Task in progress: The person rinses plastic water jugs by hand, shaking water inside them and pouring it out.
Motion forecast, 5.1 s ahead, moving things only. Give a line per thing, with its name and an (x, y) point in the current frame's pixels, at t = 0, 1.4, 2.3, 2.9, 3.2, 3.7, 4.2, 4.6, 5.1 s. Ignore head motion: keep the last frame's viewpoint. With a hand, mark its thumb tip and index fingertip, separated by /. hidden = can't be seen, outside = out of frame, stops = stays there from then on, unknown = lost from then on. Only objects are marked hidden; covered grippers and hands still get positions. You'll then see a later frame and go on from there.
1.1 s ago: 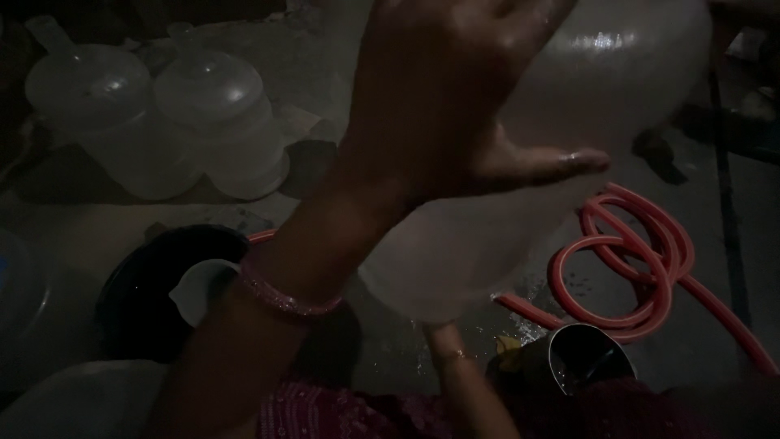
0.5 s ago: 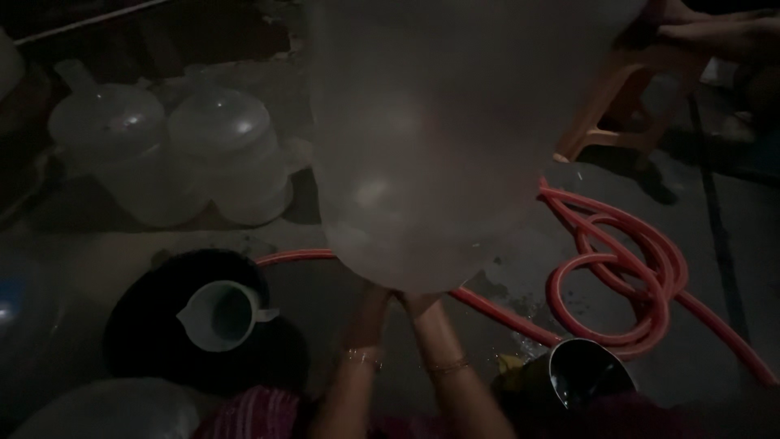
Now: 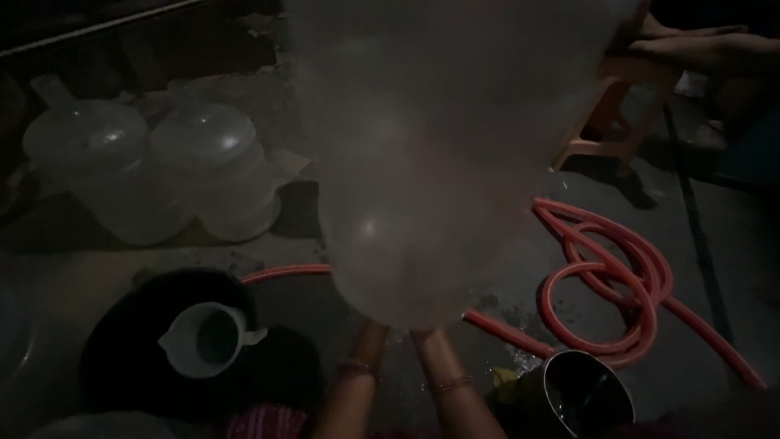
large translucent plastic water jug: (433, 152) (401, 170) (378, 185) (368, 154) (370, 137) (405, 128) (529, 109) (285, 123) (235, 138)
left hand: (425, 279)/(405, 271) (423, 286)/(411, 280) (410, 293)/(404, 289) (419, 283)/(416, 279) (420, 285)/(417, 280) (415, 268)/(412, 259) (401, 259)/(400, 245) (310, 209)/(329, 195) (296, 212)/(334, 202)
right hand: (428, 275)/(408, 272) (419, 277)/(407, 273) (425, 296)/(418, 290) (554, 351)/(566, 356) (447, 314)/(434, 318) (429, 262)/(403, 267) (469, 249)/(443, 256) (487, 234)/(466, 245) (446, 246)/(471, 191)

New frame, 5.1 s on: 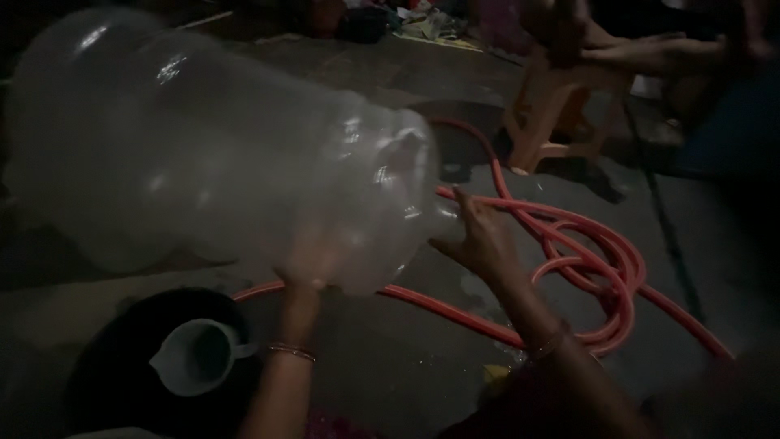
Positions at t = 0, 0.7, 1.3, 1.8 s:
large translucent plastic water jug: (225, 159) (332, 148) (355, 175) (375, 291)
left hand: (288, 225)/(324, 213) (254, 213)/(283, 202) (259, 305)/(245, 300) (234, 373)/(228, 372)
right hand: (430, 246)/(450, 194) (426, 258)/(433, 243) (474, 229)/(484, 195) (372, 259)/(373, 236)

